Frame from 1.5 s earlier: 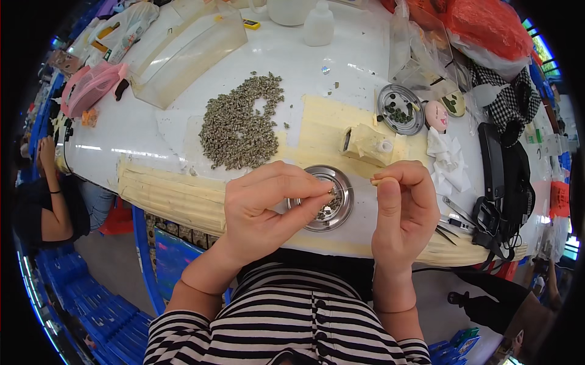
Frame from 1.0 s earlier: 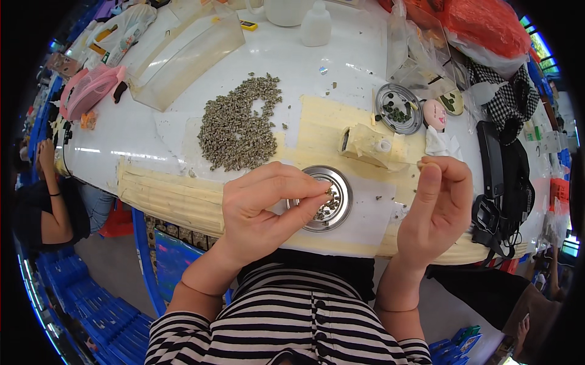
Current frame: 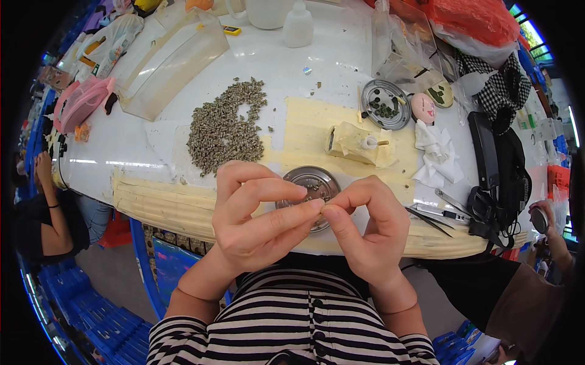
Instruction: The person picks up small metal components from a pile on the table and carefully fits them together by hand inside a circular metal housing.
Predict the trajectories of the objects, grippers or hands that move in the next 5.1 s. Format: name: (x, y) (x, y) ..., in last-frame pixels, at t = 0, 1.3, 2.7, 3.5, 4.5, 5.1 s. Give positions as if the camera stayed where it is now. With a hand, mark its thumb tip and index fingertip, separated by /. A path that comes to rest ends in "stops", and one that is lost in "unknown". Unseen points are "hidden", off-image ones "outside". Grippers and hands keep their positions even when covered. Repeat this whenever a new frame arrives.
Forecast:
left hand: (305, 216)/(319, 203) (291, 218)/(306, 211) (292, 221)/(307, 215) (293, 218)/(306, 211) (300, 213)/(305, 202) (296, 225)/(312, 215)
right hand: (323, 210)/(332, 206) (317, 215)/(328, 210) (318, 227)/(323, 218) (321, 222)/(314, 202) (314, 216)/(319, 199) (321, 230)/(324, 211)

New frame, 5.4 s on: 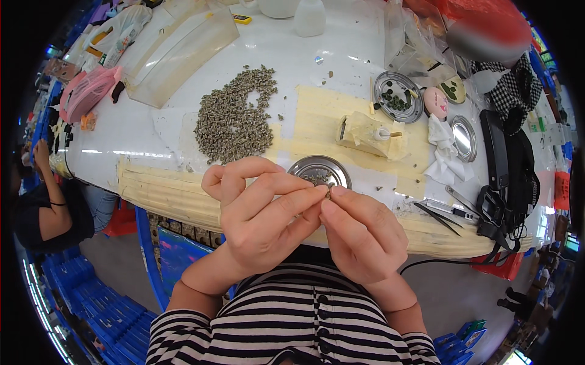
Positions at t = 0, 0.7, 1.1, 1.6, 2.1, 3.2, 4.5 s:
small metal component: (329, 193) (340, 217) (334, 198) (331, 197) (336, 206) (332, 195) (335, 203)
left hand: (308, 204)/(316, 189) (315, 228)/(332, 216) (312, 208)/(325, 198) (315, 210)/(324, 194) (311, 210)/(325, 205) (313, 201)/(320, 190) (313, 205)/(324, 198)
right hand: (325, 211)/(327, 199) (341, 220)/(334, 207) (332, 212)/(341, 201) (332, 218)/(330, 192) (335, 216)/(338, 199) (330, 210)/(341, 193) (339, 214)/(332, 195)

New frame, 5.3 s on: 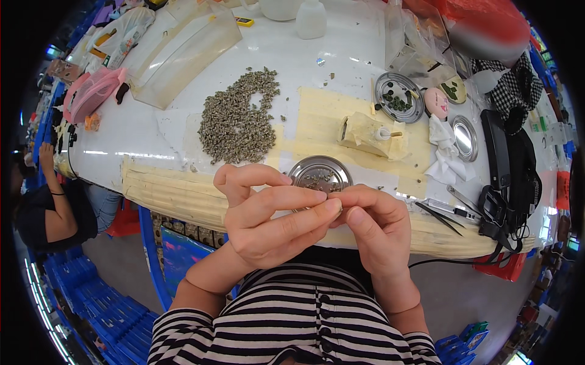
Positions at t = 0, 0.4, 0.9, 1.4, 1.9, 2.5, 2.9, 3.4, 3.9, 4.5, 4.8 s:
small metal component: (341, 208) (338, 200) (332, 195) (329, 192) (330, 193) (331, 191) (334, 197) (340, 203) (321, 188) hidden hidden
left hand: (313, 210)/(327, 208) (317, 207)/(327, 202) (312, 201)/(322, 194) (319, 200)/(322, 190) (320, 200)/(321, 190) (320, 197)/(322, 188) (322, 203)/(327, 192) (318, 209)/(329, 199) (307, 196)/(313, 186) (242, 143)/(239, 135) (263, 138)/(259, 132)
right hand: (345, 218)/(336, 197) (331, 215)/(339, 200) (337, 219)/(336, 188) (350, 212)/(335, 188) (354, 210)/(337, 187) (345, 214)/(338, 191) (337, 216)/(331, 193) (339, 212)/(348, 196) (363, 207)/(366, 193) (363, 208)/(364, 199) (360, 207)/(360, 198)

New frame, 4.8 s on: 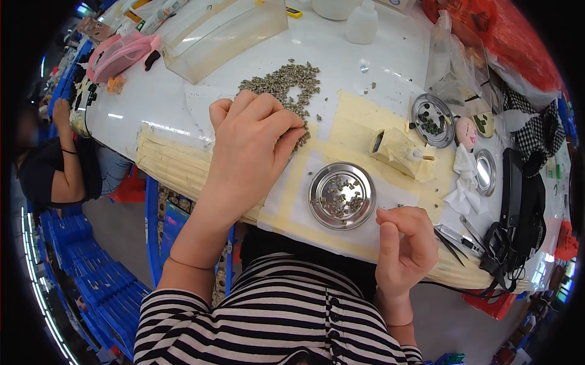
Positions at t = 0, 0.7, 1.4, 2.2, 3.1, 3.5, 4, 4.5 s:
small metal component: (304, 128) (333, 176) (360, 207) (369, 208) (370, 201) (370, 200) (368, 200) (362, 202)
left hand: (295, 134)/(293, 126) (327, 174)/(336, 162) (349, 216)/(358, 198) (354, 214)/(361, 198) (353, 204)/(361, 194) (354, 206)/(361, 192) (354, 209)/(355, 198) (357, 214)/(357, 200)
right hand: (378, 221)/(381, 212) (363, 221)/(372, 210) (361, 208)/(373, 203) (366, 210)/(379, 205) (371, 212)/(372, 198) (371, 212)/(373, 199) (367, 211)/(375, 191) (362, 210)/(370, 193)

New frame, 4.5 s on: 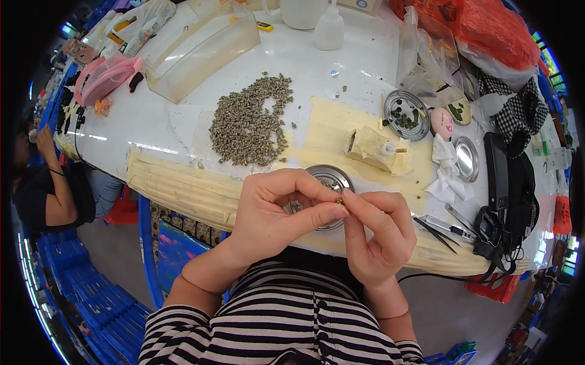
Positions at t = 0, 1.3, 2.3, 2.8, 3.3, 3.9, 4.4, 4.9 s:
small metal component: hidden hidden hidden hidden hidden (250, 135) (298, 178) (327, 198)
left hand: (337, 212)/(335, 199) (333, 206)/(339, 196) (332, 205)/(334, 191) (305, 180)/(307, 172) (249, 136)/(247, 129) (249, 143)/(247, 135) (283, 174)/(290, 166) (313, 203)/(318, 192)
right hand: (342, 208)/(346, 190) (351, 213)/(349, 196) (364, 209)/(364, 194) (364, 214)/(365, 201) (367, 213)/(362, 200) (361, 213)/(360, 200) (335, 213)/(339, 200) (331, 203)/(334, 196)

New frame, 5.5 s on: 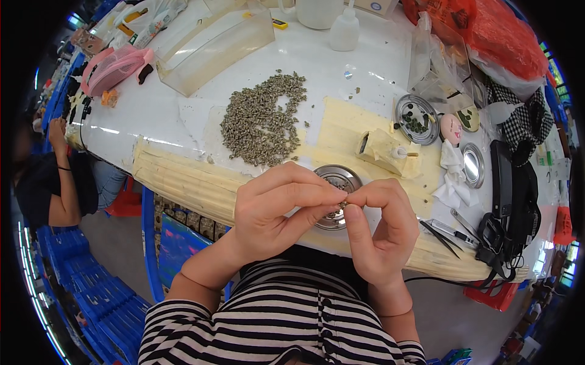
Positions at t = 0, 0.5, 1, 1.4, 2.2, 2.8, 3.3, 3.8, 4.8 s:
small metal component: (344, 203) (340, 198) (341, 201) (335, 193) (342, 201) (339, 202) (342, 198) (345, 199) (349, 192)
left hand: (330, 206)/(335, 195) (328, 202)/(331, 188) (332, 209)/(329, 192) (331, 205)/(328, 188) (332, 210)/(333, 199) (331, 213)/(331, 208) (331, 207)/(334, 194) (335, 206)/(336, 193) (338, 193)/(342, 182)
right hand: (344, 205)/(350, 200) (345, 207)/(350, 196) (345, 211)/(346, 193) (341, 208)/(341, 185) (341, 208)/(347, 193) (339, 208)/(345, 193) (343, 211)/(350, 193) (347, 213)/(352, 192) (420, 164)/(431, 160)

